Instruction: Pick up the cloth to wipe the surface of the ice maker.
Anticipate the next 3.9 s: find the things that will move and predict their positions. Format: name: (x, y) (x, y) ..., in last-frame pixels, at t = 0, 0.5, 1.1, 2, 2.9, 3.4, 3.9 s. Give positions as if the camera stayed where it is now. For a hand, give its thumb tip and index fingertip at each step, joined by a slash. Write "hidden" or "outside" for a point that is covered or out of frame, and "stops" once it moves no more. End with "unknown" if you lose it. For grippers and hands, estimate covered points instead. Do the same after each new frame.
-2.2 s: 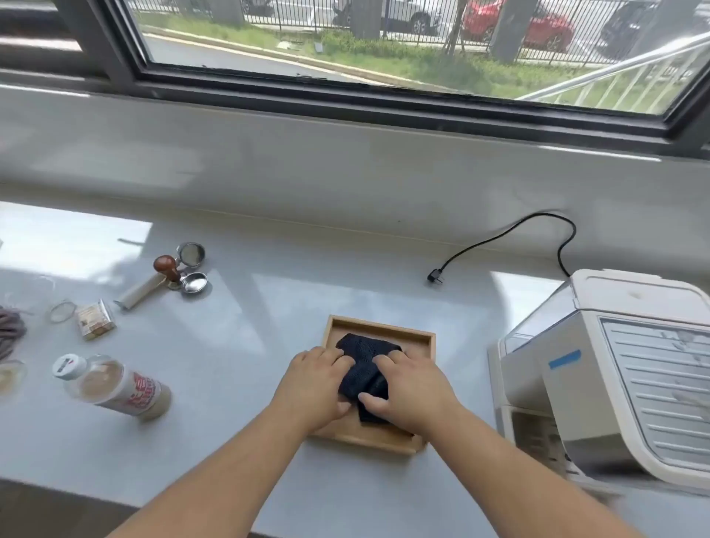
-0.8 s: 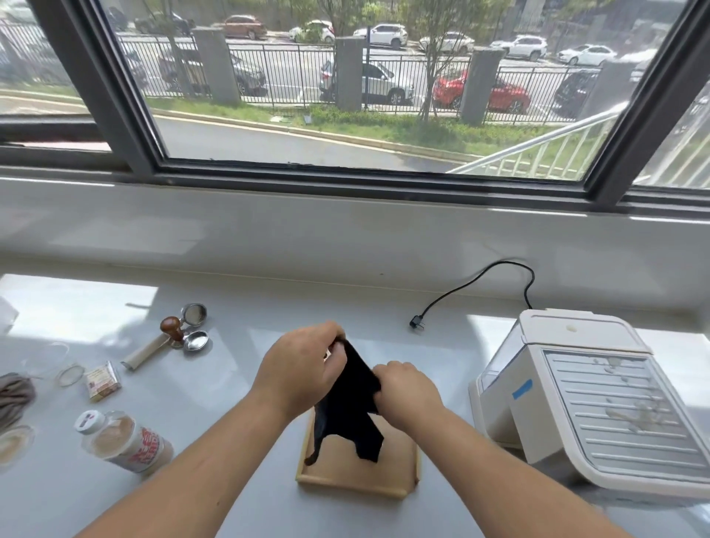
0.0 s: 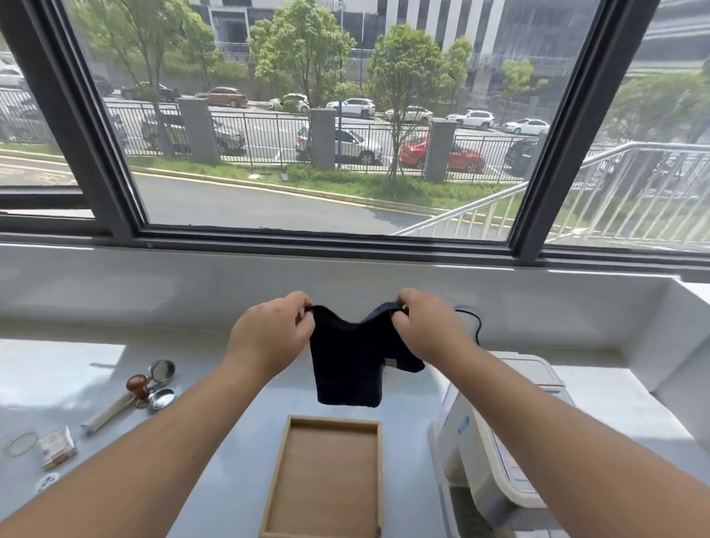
dark navy cloth: (353, 357) (450, 308) (537, 336) (507, 361) (508, 357) (513, 365) (518, 377)
left hand: (306, 310)/(308, 312) (395, 265)/(393, 266) (485, 308)/(479, 304) (500, 393)/(487, 372) (499, 394)/(470, 350) (504, 402)/(474, 353) (513, 418)/(471, 354)
right hand: (401, 311)/(399, 313) (501, 254)/(497, 256) (592, 283)/(585, 286) (504, 369)/(496, 345) (502, 380)/(487, 359) (510, 392)/(493, 371) (519, 410)/(500, 389)

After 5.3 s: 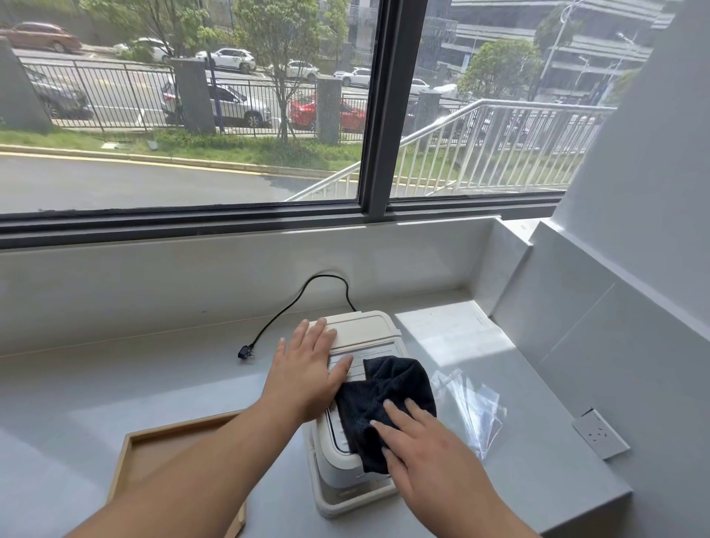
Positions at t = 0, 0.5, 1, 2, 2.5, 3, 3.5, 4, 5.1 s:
dark navy cloth: (383, 402) (383, 370) (358, 323) (356, 394) (380, 411) (393, 366) (369, 326) (381, 323) (420, 417)
left hand: (346, 354)/(332, 326) (340, 350)/(332, 326) (342, 345)/(326, 313) (363, 355)/(345, 357) (363, 355)/(345, 343) (351, 355)/(345, 339) (370, 368)/(351, 338) (369, 365)/(350, 340) (369, 367)/(346, 342)
right hand: (387, 482)/(375, 445) (379, 397)/(368, 370) (346, 344)/(335, 327) (359, 430)/(336, 410) (394, 480)/(375, 449) (395, 391)/(379, 368) (382, 334)/(370, 315) (397, 323)/(389, 314) (428, 441)/(423, 424)

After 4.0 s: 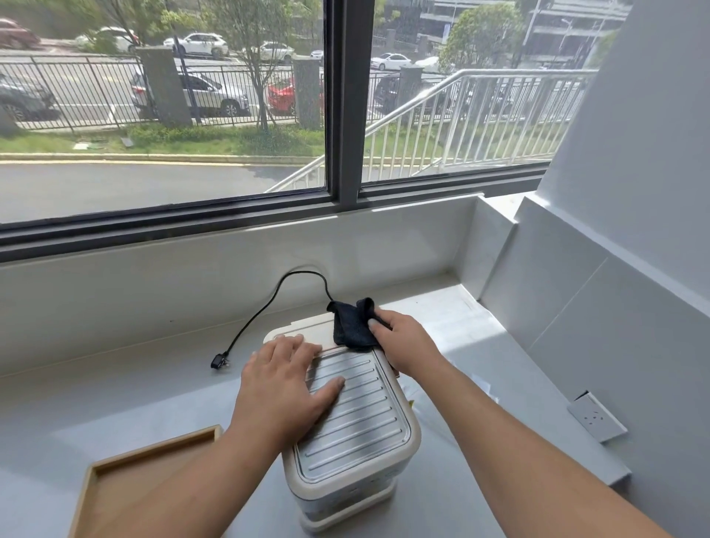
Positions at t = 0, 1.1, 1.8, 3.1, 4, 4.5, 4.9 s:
dark navy cloth: (354, 324) (397, 432) (345, 465) (274, 408) (268, 399) (282, 445) (303, 511)
left hand: (338, 376)/(319, 347) (338, 378)/(315, 350) (278, 401)/(268, 410) (281, 375)/(264, 359) (264, 380)/(262, 372) (269, 437)/(271, 428) (288, 483)/(280, 482)
right hand: (371, 323)/(362, 312) (406, 459)/(400, 439) (269, 485)/(277, 467) (302, 422)/(304, 370) (294, 426)/(300, 369) stops

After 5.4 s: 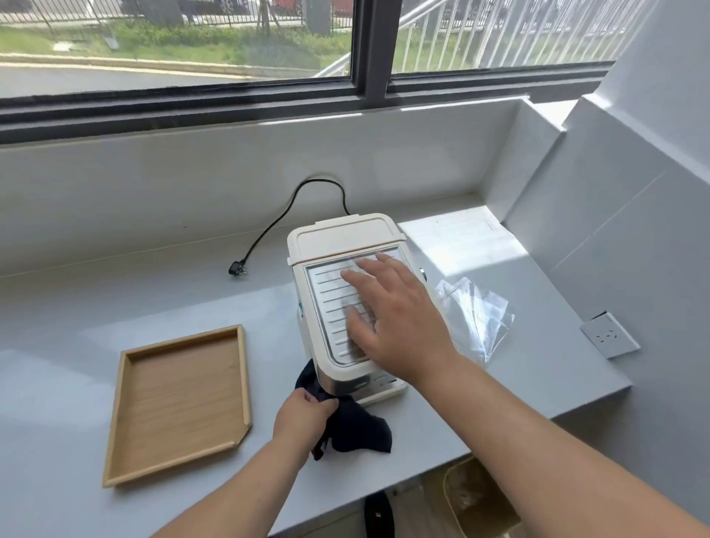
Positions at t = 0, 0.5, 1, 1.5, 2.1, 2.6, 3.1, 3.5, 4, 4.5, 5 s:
dark navy cloth: (346, 422) (345, 424) (362, 420) (395, 403) (399, 372) (398, 360) (389, 334) (384, 300) (397, 268) (399, 226) (378, 259)
left hand: (333, 400)/(313, 409) (339, 402)/(325, 415) (379, 411)/(378, 427) (442, 406)/(422, 394) (472, 304)/(444, 265) (420, 278)/(393, 244) (418, 281)/(394, 245) (420, 279)/(393, 246) (421, 279)/(393, 245) (407, 266)/(375, 235) (329, 293)/(346, 255)
right hand: (351, 308)/(348, 272) (381, 440)/(370, 426) (392, 418)/(384, 405) (424, 403)/(421, 396) (446, 372)/(441, 365) (429, 351)/(422, 346) (413, 308)/(405, 316) (392, 273)/(386, 275) (403, 241)/(397, 241) (402, 236)/(383, 229) (353, 286)/(337, 286)

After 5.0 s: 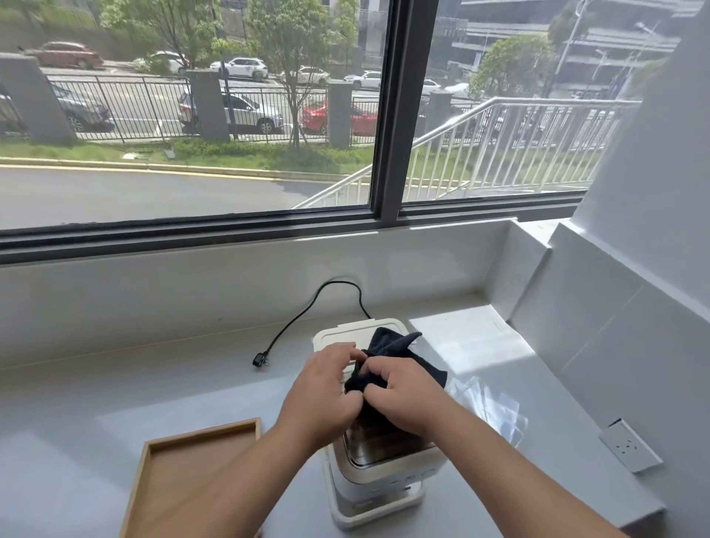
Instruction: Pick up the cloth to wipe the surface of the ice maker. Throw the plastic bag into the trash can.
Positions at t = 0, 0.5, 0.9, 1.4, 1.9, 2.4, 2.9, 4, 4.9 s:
dark navy cloth: (393, 361) (381, 383) (387, 403) (387, 412) (393, 374) stops
clear plastic bag: (488, 408) (488, 408) (488, 408) (488, 408) (488, 408) (488, 408) (488, 408) (512, 404) (561, 325)
left hand: (351, 396)/(366, 361) (339, 412)/(363, 365) (375, 394)/(383, 354) (459, 407)/(464, 359) (513, 419)/(507, 361) (524, 429)/(509, 377) (519, 437)/(500, 392) (525, 415)/(510, 374) (551, 313)/(542, 316)
right hand: (372, 390)/(358, 389) (356, 418)/(343, 395) (369, 448)/(375, 405) (459, 416)/(467, 385) (517, 416)/(530, 373) (522, 429)/(529, 388) (518, 426)/(525, 389) (529, 387)/(521, 390) (579, 327)/(567, 326)

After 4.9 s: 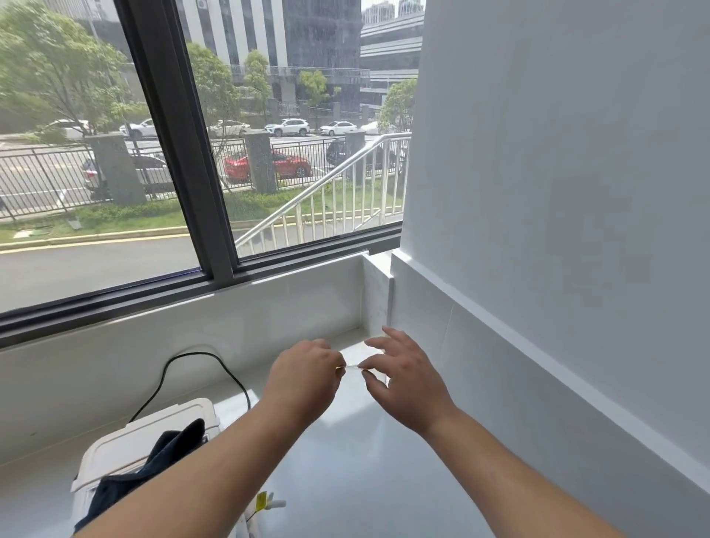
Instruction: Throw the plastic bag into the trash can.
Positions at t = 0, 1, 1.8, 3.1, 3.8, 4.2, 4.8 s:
clear plastic bag: (353, 372) (325, 442) outside outside outside outside outside
left hand: (342, 362)/(341, 364) (314, 396)/(312, 389) (313, 526)/(313, 514) outside (593, 535)/(522, 415) (599, 521)/(578, 481) (550, 506)/(564, 500)
right hand: (368, 370)/(361, 370) (361, 438)/(367, 442) outside outside outside outside outside

